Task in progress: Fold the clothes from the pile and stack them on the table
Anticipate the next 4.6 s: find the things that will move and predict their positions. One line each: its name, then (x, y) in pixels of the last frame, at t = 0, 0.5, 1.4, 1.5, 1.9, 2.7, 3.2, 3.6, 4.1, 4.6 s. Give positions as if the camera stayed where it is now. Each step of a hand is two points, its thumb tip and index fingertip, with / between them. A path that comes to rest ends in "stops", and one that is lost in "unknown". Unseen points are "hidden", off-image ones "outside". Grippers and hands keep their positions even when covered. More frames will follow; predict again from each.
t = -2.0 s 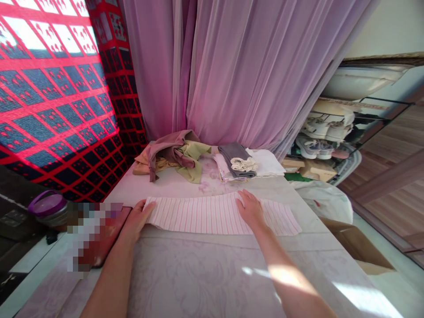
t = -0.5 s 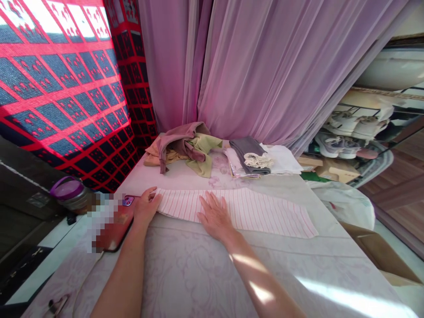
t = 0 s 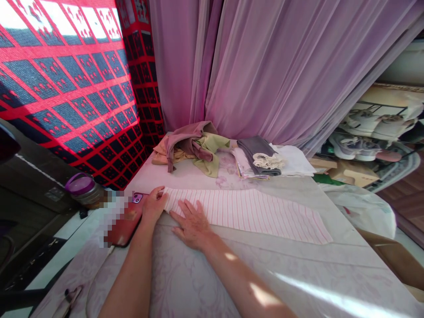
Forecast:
pink striped pants: (245, 212) (242, 212) (262, 213) (264, 212) (265, 212) (267, 213) (266, 213) (271, 218) stops
left hand: (166, 195)/(164, 188) (169, 194)/(164, 188) (211, 199)/(209, 193) (206, 195)/(205, 190) (210, 206)/(210, 193) (209, 218)/(219, 202) (220, 225)/(220, 209) (216, 216)/(216, 201) (221, 208)/(220, 196) (226, 212)/(223, 197)
right hand: (172, 228)/(170, 212) (202, 218)/(204, 202) (216, 202)/(211, 198) (214, 205)/(214, 197) (243, 205)/(243, 194) (250, 204)/(247, 193) (252, 214)/(246, 210) (239, 209)/(237, 198) (231, 212)/(232, 201) (235, 214)/(237, 200)

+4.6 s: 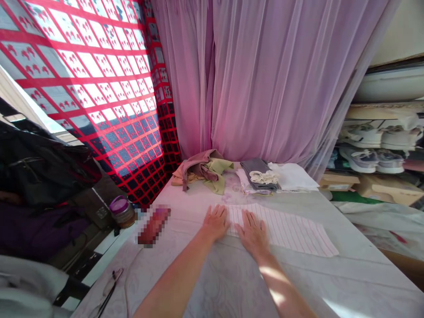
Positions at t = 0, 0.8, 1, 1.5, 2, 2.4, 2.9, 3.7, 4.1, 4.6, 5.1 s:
pink striped pants: (276, 228) (276, 228) (276, 228) (276, 228) (276, 228) (268, 225) (270, 226) (239, 227) (237, 224) (233, 225) (233, 223)
left hand: (230, 223)/(228, 210) (221, 240)/(217, 224) (221, 245)/(217, 228) (220, 247)/(215, 230) (212, 219)/(211, 224) (220, 217)/(215, 221) (221, 211)/(220, 218) (192, 215)/(192, 221) (192, 216)/(193, 221) (194, 218)/(195, 219) (194, 222)/(194, 218)
right hand: (239, 225)/(242, 213) (257, 250)/(257, 237) (258, 258)/(258, 244) (260, 267)/(257, 251) (261, 269)/(257, 252) (261, 270)/(256, 254) (263, 273)/(257, 258) (230, 238)/(226, 223) stops

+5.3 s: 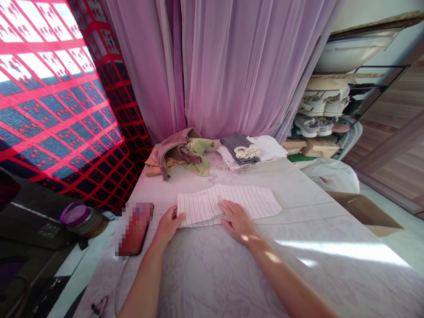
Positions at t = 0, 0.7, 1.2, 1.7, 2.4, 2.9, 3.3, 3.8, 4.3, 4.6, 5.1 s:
pink striped pants: (228, 204) (236, 204) (240, 204) (236, 206) (236, 206) (236, 206) (236, 206) (237, 205) (227, 208) (228, 207) (243, 206)
left hand: (184, 213)/(182, 206) (186, 214)/(178, 204) (182, 216)/(180, 205) (206, 211)/(199, 199) (210, 212)/(203, 200) (189, 215)/(185, 206) (181, 214)/(177, 207) (185, 209)/(184, 212) (173, 204)/(171, 209) (175, 204)/(175, 204) (217, 187)/(212, 191)
right hand: (222, 218)/(217, 206) (213, 221)/(209, 223) (216, 227)/(207, 221) (214, 215)/(207, 206) (217, 216)/(213, 205) (218, 217)/(214, 205) (218, 217)/(214, 206) (218, 218)/(214, 206) (218, 220)/(212, 208) (216, 224)/(209, 215) (231, 191)/(221, 188)

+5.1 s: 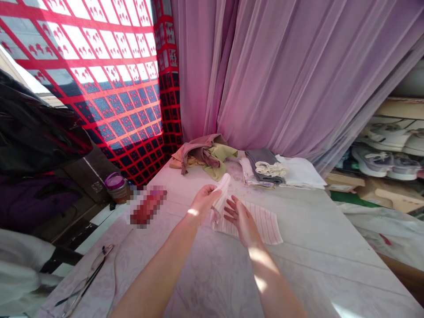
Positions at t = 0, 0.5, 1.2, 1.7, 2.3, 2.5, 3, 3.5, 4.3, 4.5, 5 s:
pink striped pants: (242, 216) (244, 215) (253, 219) (248, 217) (248, 218) (246, 217) (242, 220) stops
left hand: (223, 191)/(218, 193) (227, 204)/(228, 198) (242, 215)/(236, 199) (245, 214)/(239, 198) (228, 209)/(223, 198) (227, 209)/(222, 195) (208, 199)/(212, 196) (217, 195)/(218, 196) (215, 198)/(214, 197) (214, 195)/(213, 195) (235, 217)/(233, 203)
right hand: (238, 200)/(230, 196) (258, 217)/(254, 210) (277, 227)/(274, 210) (253, 219)/(253, 209) (273, 219)/(279, 215) (269, 217)/(273, 211) (242, 212)/(236, 212) stops

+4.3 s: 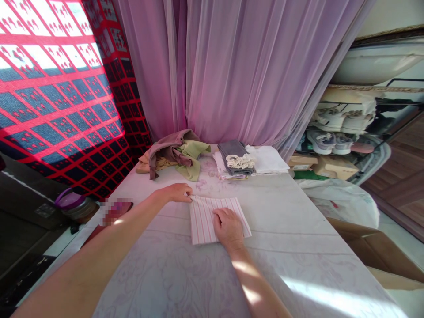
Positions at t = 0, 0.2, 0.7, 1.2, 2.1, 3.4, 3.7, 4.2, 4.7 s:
pink striped pants: (218, 219) (218, 219) (218, 219) (220, 220) (208, 200) (235, 151) stops
left hand: (189, 201)/(188, 200) (188, 198)/(186, 198) (211, 218)/(208, 203) (205, 214)/(204, 202) (168, 205)/(170, 197) (170, 205)/(173, 199) (171, 206)/(174, 199) (167, 203)/(169, 197) (165, 202)/(167, 197)
right hand: (218, 216)/(212, 214) (218, 215)/(212, 215) (217, 214)/(212, 214) (236, 208)/(238, 204) (211, 185)/(210, 181) (237, 163)/(233, 156) (233, 164)/(231, 151) (203, 171)/(198, 163) (182, 161)/(180, 161)

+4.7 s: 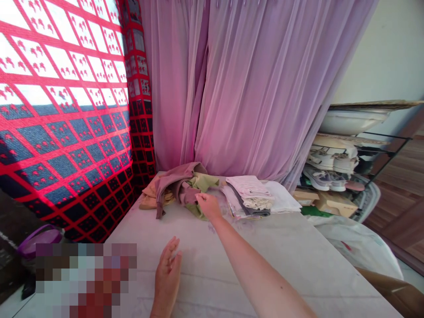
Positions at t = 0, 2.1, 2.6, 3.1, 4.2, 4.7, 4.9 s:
brown pants: (180, 180) (183, 233) (194, 251) (199, 261) (209, 260) (210, 266) (220, 261)
light green garment: (202, 190) (226, 200) stops
left hand: (180, 252)/(178, 242) (171, 241)/(165, 249) (187, 301)/(194, 299) (174, 278)/(173, 249) (194, 279)/(193, 242) (186, 268)/(199, 242) (181, 259)/(195, 236)
right hand: (197, 197)/(194, 197) (225, 275)/(217, 272) (244, 259)/(236, 249) unknown

